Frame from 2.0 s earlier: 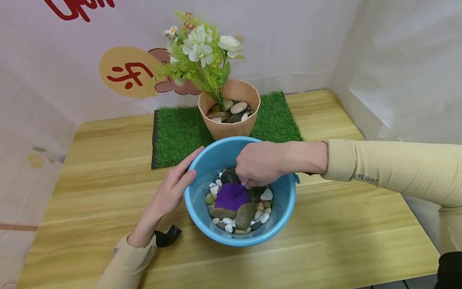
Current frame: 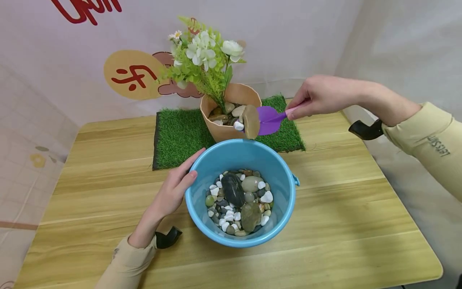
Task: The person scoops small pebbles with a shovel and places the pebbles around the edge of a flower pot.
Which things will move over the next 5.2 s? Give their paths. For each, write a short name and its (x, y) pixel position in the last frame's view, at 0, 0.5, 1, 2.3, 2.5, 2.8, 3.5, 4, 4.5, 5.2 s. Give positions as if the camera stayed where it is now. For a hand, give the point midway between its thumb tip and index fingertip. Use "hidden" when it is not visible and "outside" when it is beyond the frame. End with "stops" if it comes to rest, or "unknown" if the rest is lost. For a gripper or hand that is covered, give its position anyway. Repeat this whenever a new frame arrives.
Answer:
purple shovel with pink handle: (268, 120) (274, 101) (273, 96) (276, 95) (282, 98) (289, 108) (301, 144) (305, 156) (304, 161) (303, 159)
large tan stone with small pebbles: (250, 122) (257, 101) (257, 102) (246, 120) stops
right hand: (290, 120) (294, 101) (291, 95) (301, 99) (307, 101) (314, 110) (322, 150) (325, 166) (323, 178) (311, 181)

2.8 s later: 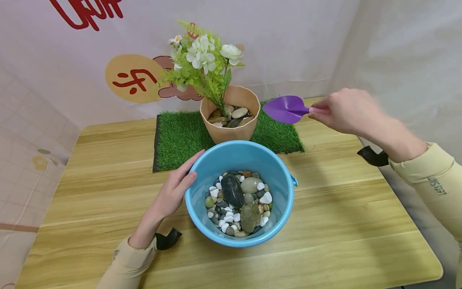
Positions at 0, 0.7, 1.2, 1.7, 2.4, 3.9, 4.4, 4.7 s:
purple shovel with pink handle: (287, 109) (300, 144) (304, 157) (302, 162) stops
left hand: (200, 161) (200, 161) (200, 161) (200, 161) (200, 161) (176, 129) (189, 114) (197, 108)
right hand: (312, 111) (321, 151) (324, 166) (322, 179) (310, 182) (278, 121) (264, 105) (258, 100)

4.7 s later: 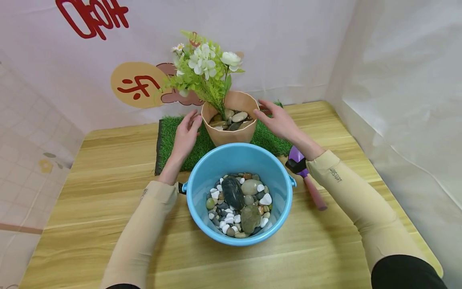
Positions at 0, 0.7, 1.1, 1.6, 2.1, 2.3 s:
right hand: (257, 104) (254, 103) (253, 104) (252, 108) (254, 108) (248, 104)

